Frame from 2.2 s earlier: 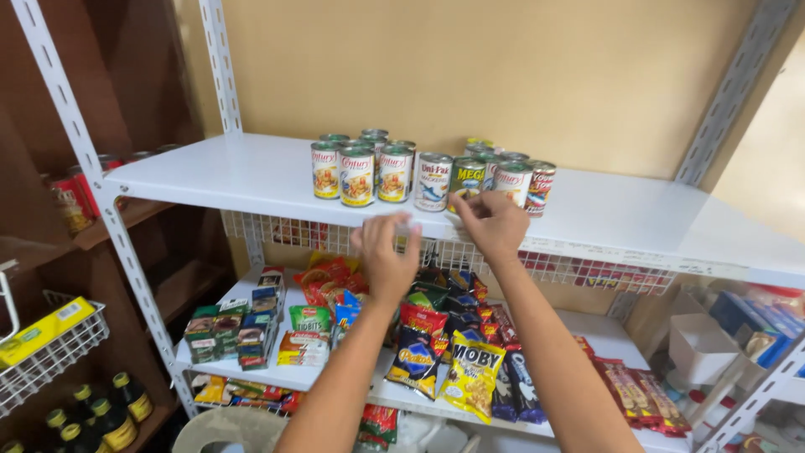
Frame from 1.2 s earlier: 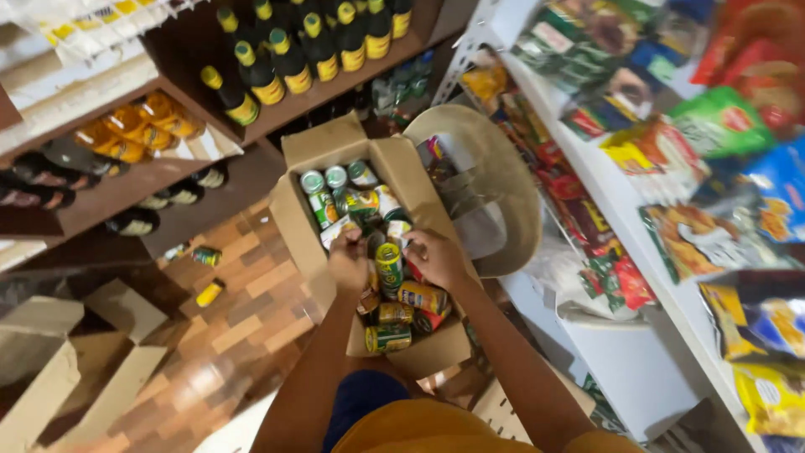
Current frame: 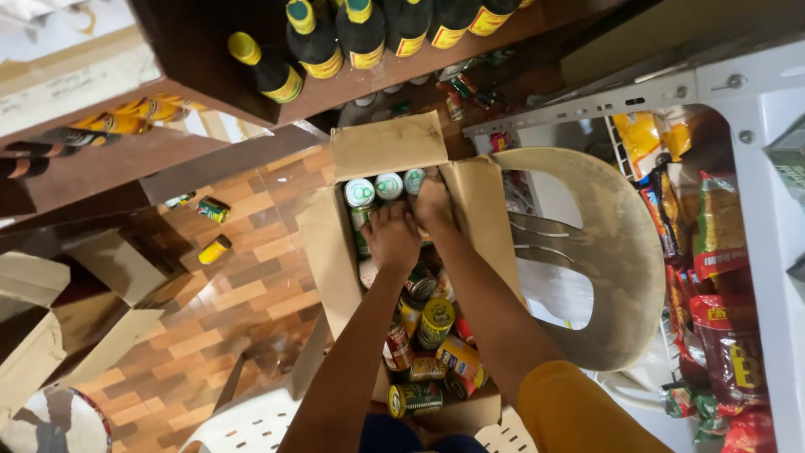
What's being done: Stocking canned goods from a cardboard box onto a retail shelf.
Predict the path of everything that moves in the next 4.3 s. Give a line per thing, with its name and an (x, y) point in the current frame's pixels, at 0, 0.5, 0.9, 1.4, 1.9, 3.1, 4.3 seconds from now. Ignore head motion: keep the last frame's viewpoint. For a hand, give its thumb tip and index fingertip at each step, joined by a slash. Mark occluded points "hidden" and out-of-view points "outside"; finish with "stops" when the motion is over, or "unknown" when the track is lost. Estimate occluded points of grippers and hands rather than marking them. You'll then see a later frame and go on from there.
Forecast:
white Century Tuna can: (418, 184) (476, 245) (611, 340) outside outside hidden hidden
left hand: (408, 217)/(399, 207) (473, 279)/(458, 220) (581, 355)/(582, 316) outside outside unknown
right hand: (412, 194)/(430, 169) (473, 245)/(486, 210) (622, 394)/(636, 326) outside outside unknown

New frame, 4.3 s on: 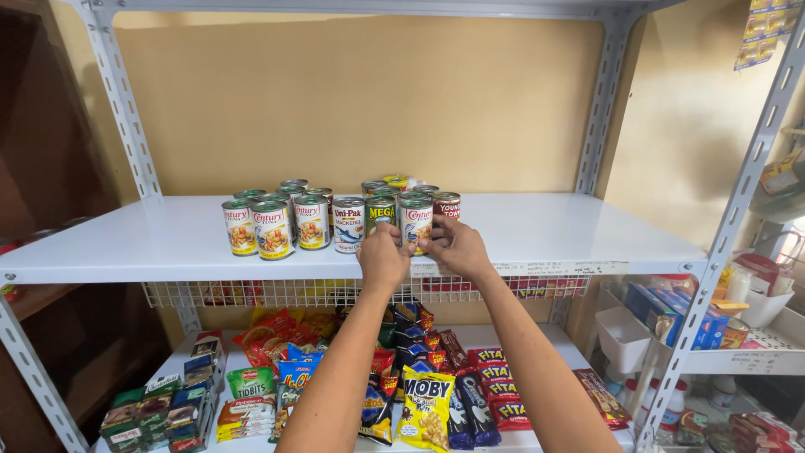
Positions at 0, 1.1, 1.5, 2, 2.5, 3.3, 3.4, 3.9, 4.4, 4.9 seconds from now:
left hand: (413, 246)/(398, 237) (363, 326)/(356, 307) outside outside outside outside outside outside outside outside
right hand: (419, 243)/(428, 217) (418, 278)/(430, 266) outside/(274, 436) outside outside outside outside outside outside outside

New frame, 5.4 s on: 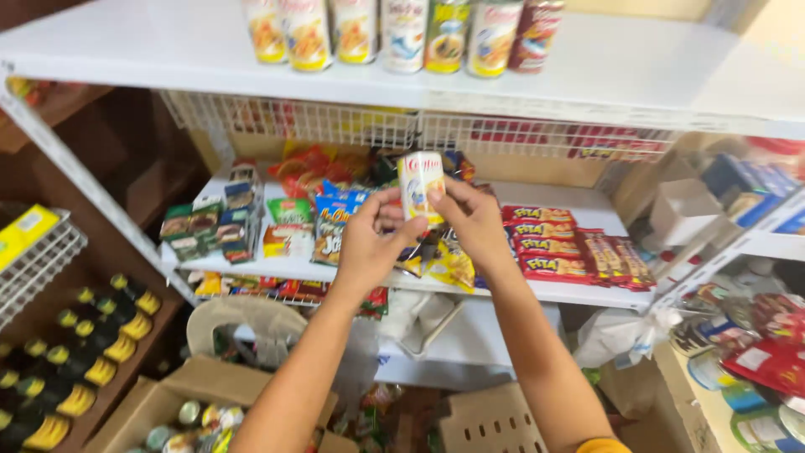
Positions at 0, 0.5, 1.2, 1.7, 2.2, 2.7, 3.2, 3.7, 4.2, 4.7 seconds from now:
white Century Tuna can: (423, 186) (479, 67) (472, 44) (477, 29) (476, 24) (474, 24) (472, 21) (477, 15) stops
left hand: (423, 223)/(406, 193) (471, 101)/(460, 64) (459, 75)/(446, 51) (466, 65)/(452, 64) (466, 61)/(450, 48) (462, 56)/(448, 46) (464, 53)/(451, 53) (355, 295)/(354, 283) outside/(208, 448) (154, 439)/(154, 434)
right hand: (433, 195)/(427, 184) (480, 82)/(498, 43) (470, 62)/(492, 41) (474, 49)/(488, 42) (469, 46)/(483, 39) (471, 49)/(490, 36) (473, 46)/(497, 25) (457, 212)/(455, 208) (244, 388)/(241, 385) (203, 423)/(196, 412)

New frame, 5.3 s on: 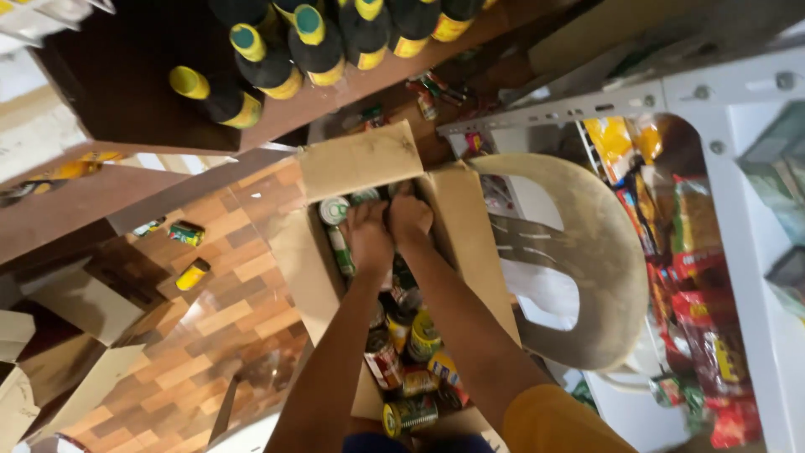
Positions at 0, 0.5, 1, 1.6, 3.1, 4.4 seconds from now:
green and yellow Mega sardines can: (401, 190) (412, 214) (431, 256) outside hidden hidden
left hand: (383, 224)/(385, 205) (390, 218)/(390, 198) (401, 253)/(410, 253) outside unknown
right hand: (398, 205)/(405, 197) (402, 197)/(407, 196) (428, 299)/(468, 262) outside unknown

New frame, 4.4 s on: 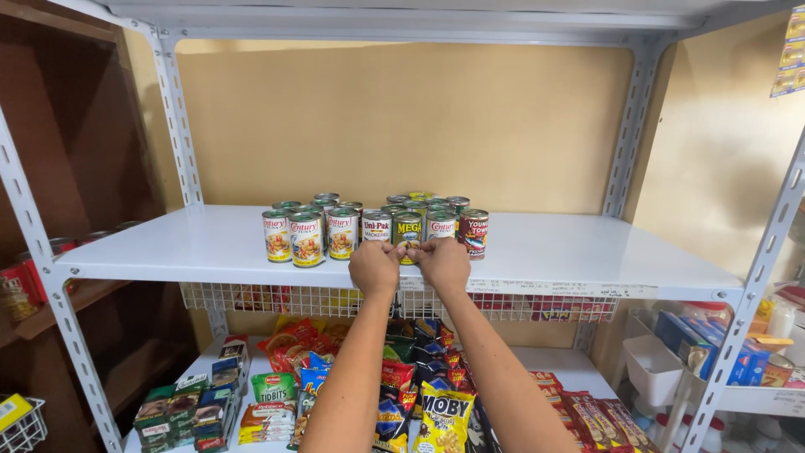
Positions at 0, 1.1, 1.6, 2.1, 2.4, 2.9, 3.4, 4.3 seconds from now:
green and yellow Mega sardines can: (406, 234) (405, 231) (436, 253) stops
left hand: (403, 248)/(391, 250) (400, 248)/(392, 249) (318, 403)/(321, 392) outside outside outside outside outside
right hand: (408, 252)/(422, 249) (410, 248)/(421, 246) (329, 402)/(328, 386) outside outside outside outside outside

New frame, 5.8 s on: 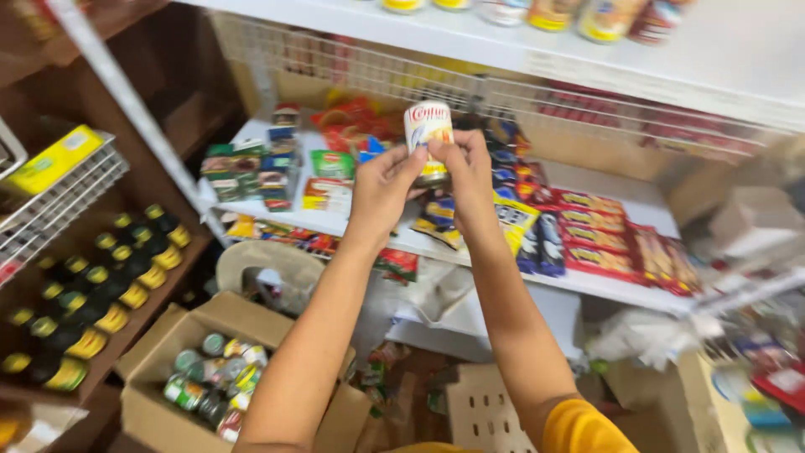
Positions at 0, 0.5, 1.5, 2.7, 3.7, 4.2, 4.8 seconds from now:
white Century Tuna can: (429, 138) (659, 75) outside outside outside outside hidden
left hand: (419, 156)/(426, 150) (624, 93)/(624, 81) (626, 25)/(620, 4) (621, 21)/(595, 20) (623, 18)/(608, 9) (418, 231)/(415, 221) (221, 380)/(219, 377)
right hand: (438, 147)/(444, 144) (641, 90)/(650, 70) (638, 22)/outside (612, 27)/outside (642, 5)/outside (443, 204)/(444, 188) (236, 359)/(225, 341)

